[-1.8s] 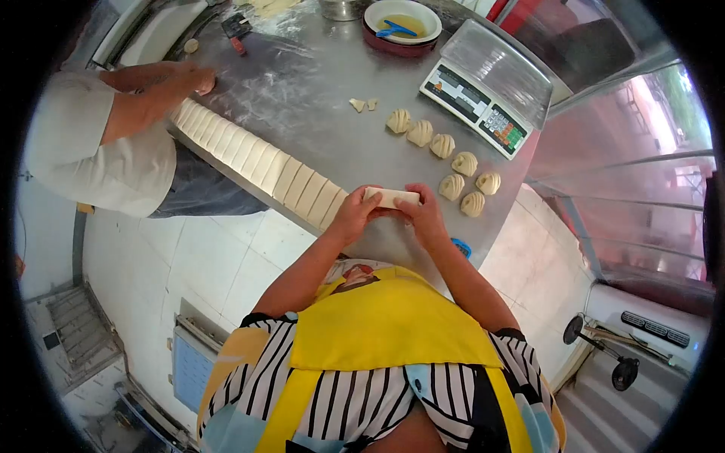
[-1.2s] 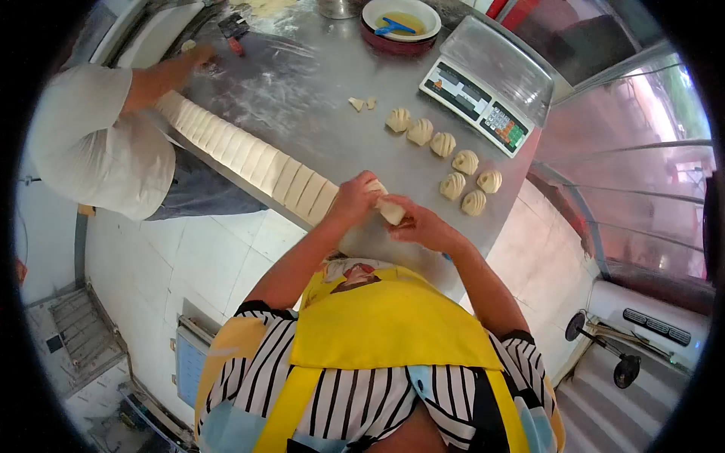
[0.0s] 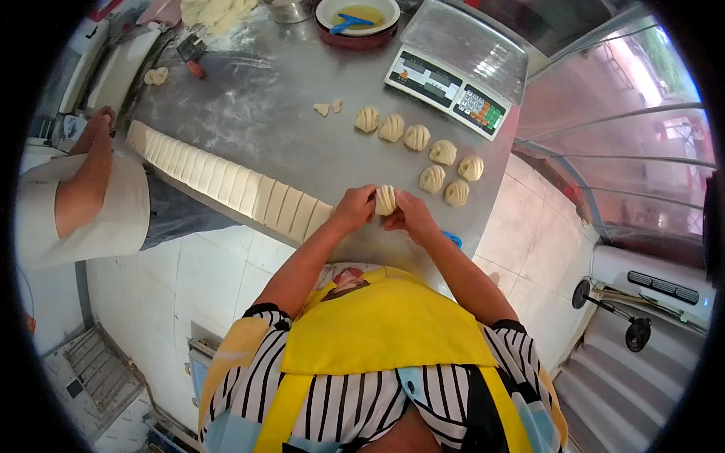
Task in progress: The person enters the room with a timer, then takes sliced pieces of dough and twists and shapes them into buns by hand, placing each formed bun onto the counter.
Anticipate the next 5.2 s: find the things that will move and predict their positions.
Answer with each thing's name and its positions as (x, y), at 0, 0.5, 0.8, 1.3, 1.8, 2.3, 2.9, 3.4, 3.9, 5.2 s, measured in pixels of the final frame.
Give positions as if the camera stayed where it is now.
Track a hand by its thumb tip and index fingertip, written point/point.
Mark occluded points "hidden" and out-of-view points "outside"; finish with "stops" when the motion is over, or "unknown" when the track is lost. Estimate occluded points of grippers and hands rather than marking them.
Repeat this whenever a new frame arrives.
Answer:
dough piece for a twisted bun: (385, 199) (382, 212) (383, 210) (382, 212) (408, 167) stops
dough piece for a twisted bun: (318, 220) (318, 220) (318, 220) (318, 220) (316, 223) (315, 226) (354, 208) (355, 235) (326, 277) (358, 190)
small dough scrap: hidden hidden hidden hidden hidden hidden hidden hidden (372, 190) (279, 104)
left hand: (379, 203)/(380, 196) (375, 212)/(372, 203) (375, 208)/(370, 200) (373, 208)/(370, 204) (396, 164)/(399, 157) (299, 181)/(299, 169) (338, 203)/(356, 196) (350, 204)/(373, 219) (345, 260)/(347, 266) (349, 183)/(348, 177)
right hand: (394, 196)/(388, 204) (391, 215)/(393, 207) (395, 211)/(396, 203) (394, 210)/(396, 202) (429, 217)/(430, 214) (319, 219)/(326, 202) (362, 216)/(367, 208) (370, 207)/(363, 200) (367, 202)/(364, 194) (375, 213)/(362, 191)

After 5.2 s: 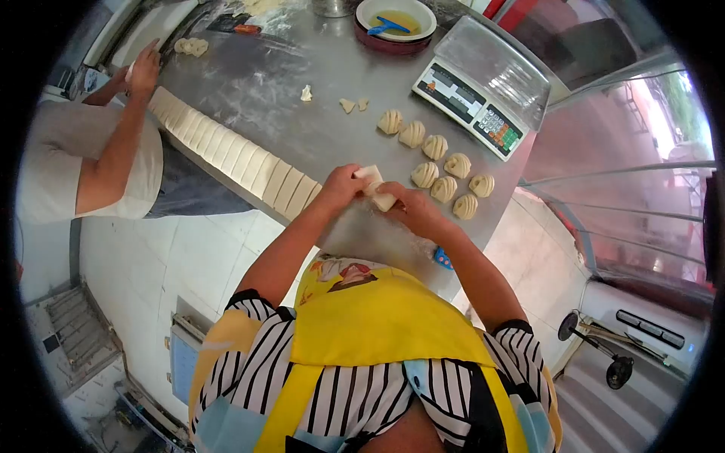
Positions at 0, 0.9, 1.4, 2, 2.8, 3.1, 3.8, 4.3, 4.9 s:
dough piece for a twisted bun: (375, 187) (388, 206) (383, 219) (383, 217) (404, 162) stops
dough piece for a twisted bun: (313, 196) (313, 196) (313, 196) (313, 196) (313, 196) (313, 196) (349, 200) (361, 200) (382, 202)
left hand: (366, 179)/(366, 174) (383, 202)/(383, 193) (373, 218)/(376, 207) (373, 216)/(373, 209) (392, 157)/(394, 149) (344, 149)/(343, 136) (309, 183)/(335, 190) (350, 197)/(350, 192) (369, 215)/(372, 208)
right hand: (388, 212)/(379, 188) (396, 197)/(387, 205) (391, 222)/(397, 215) (394, 221)/(398, 215) (412, 216)/(410, 215) (355, 200)/(362, 195) (357, 202)/(358, 191) (370, 207)/(369, 194) (382, 188)/(383, 187)

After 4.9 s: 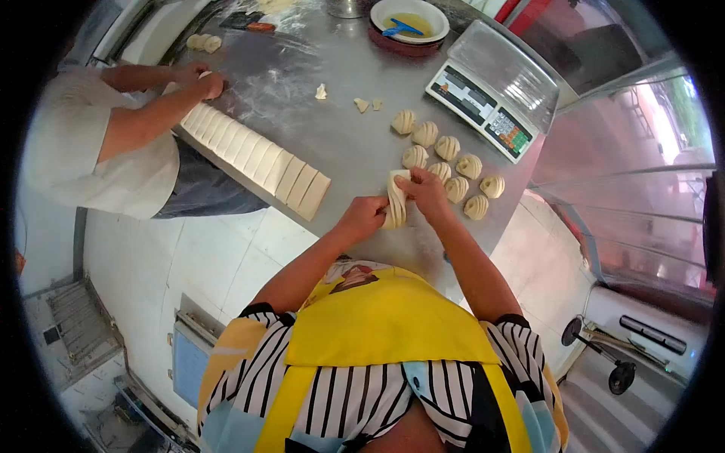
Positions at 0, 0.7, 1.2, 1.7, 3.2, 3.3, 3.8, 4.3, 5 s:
dough piece for a twisted bun: (397, 199) (392, 199) (390, 211) (390, 210) (390, 143) stops
dough piece for a twisted bun: (314, 196) (314, 196) (314, 196) (314, 196) (311, 199) (308, 201) (359, 190) (376, 199) (386, 206)
left hand: (384, 212)/(387, 205) (385, 198)/(386, 190) (381, 210)/(382, 199) (380, 208)/(378, 200) (297, 155)/(298, 146) (305, 168)/(308, 165) (344, 182)/(351, 187) (365, 190)/(361, 181) (381, 206)/(379, 194)
right hand: (397, 186)/(398, 185) (404, 191)/(395, 203) (398, 213)/(398, 209) (399, 212)/(403, 208) (313, 189)/(320, 174) (313, 195)/(319, 181) (364, 196)/(369, 182) (381, 199)/(381, 192) (389, 190)/(382, 194)

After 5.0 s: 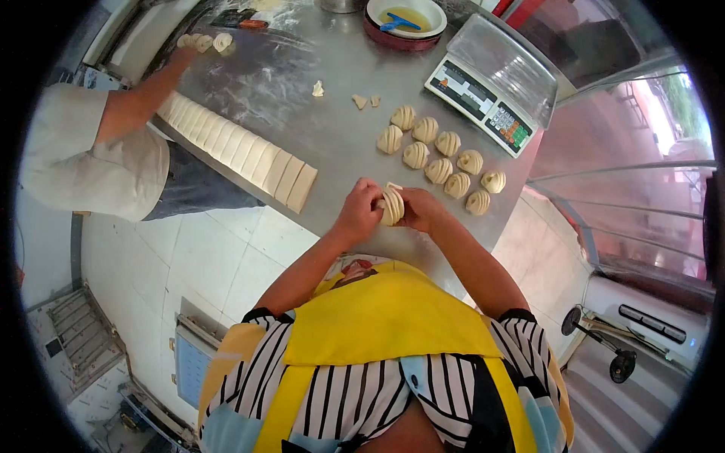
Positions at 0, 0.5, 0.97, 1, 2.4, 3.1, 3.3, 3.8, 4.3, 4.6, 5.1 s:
dough piece for a twisted bun: (390, 205) (389, 194) (386, 208) (385, 207) (394, 206) (495, 221) stops
dough piece for a twisted bun: (302, 188) (302, 188) (302, 188) (302, 188) (302, 188) (302, 188) (302, 188) (302, 188) (333, 185) (374, 196) (385, 217)
left hand: (385, 206)/(383, 194) (383, 194)/(383, 186) (376, 207)/(376, 195) (376, 208)/(377, 196) (391, 207)/(390, 204) (417, 211)/(416, 204) (398, 211)/(398, 206) (354, 226)/(357, 226) (325, 204)/(323, 186) (360, 203)/(364, 192) (371, 205)/(372, 193)
right hand: (393, 189)/(385, 193) (400, 191)/(390, 204) (393, 211)/(392, 206) (393, 211)/(393, 205) (448, 233)/(462, 211) (488, 230)/(507, 209) (487, 226)/(503, 206) (332, 188)/(341, 171) (334, 189)/(337, 177) (380, 206)/(383, 191) (391, 225)/(391, 212)

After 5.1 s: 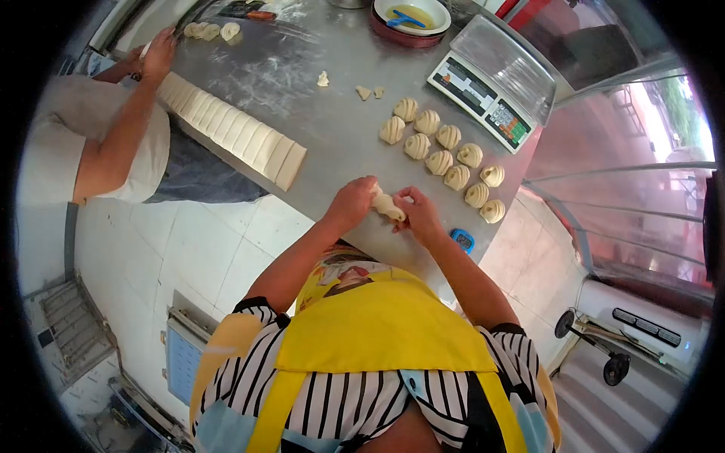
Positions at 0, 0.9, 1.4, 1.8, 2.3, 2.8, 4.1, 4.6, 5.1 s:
dough piece for a twisted bun: (386, 204) (393, 200) (398, 190) (391, 205) (390, 204) (389, 204) (488, 197) (508, 190) (508, 188)
left hand: (373, 191)/(374, 180) (386, 199)/(383, 187) (391, 190)/(395, 180) (386, 202)/(386, 193) (383, 200)/(383, 191) (381, 203)/(378, 194) (455, 198)/(454, 183) (420, 185)/(416, 179) (407, 186)/(404, 184)
right hand: (393, 210)/(392, 198) (393, 186)/(383, 189) (409, 187)/(399, 190) (399, 212)/(401, 204) (400, 206)/(402, 198) (403, 206)/(405, 197) (491, 208)/(490, 194) (515, 201)/(516, 189) (502, 197)/(513, 176)

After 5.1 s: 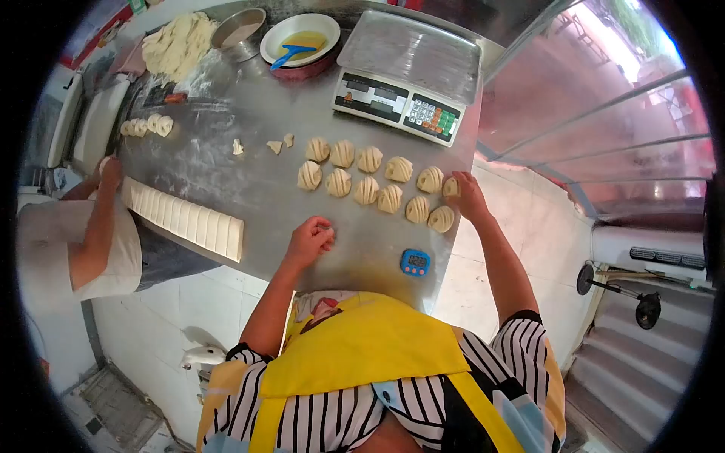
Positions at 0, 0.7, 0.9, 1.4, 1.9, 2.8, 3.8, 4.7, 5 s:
dough piece for a twisted bun: (234, 239) (233, 239) (226, 245) (282, 240) (297, 239) (309, 241) (333, 261) stops
left hand: (331, 231)/(331, 227) (274, 254)/(281, 250) (257, 251)/(258, 239) (273, 248)/(276, 238) (276, 240)/(275, 229) (297, 244)/(294, 238) (326, 263)/(323, 254) (321, 256)/(315, 252) (322, 255)/(316, 249)
right hand: (446, 201)/(453, 174) (232, 232)/(240, 213) (225, 245)/(233, 229) (284, 244)/(287, 235) (303, 245)/(301, 229) (310, 231)/(303, 240) (342, 259)/(340, 247) (343, 254)/(345, 247) (349, 263)/(350, 242)

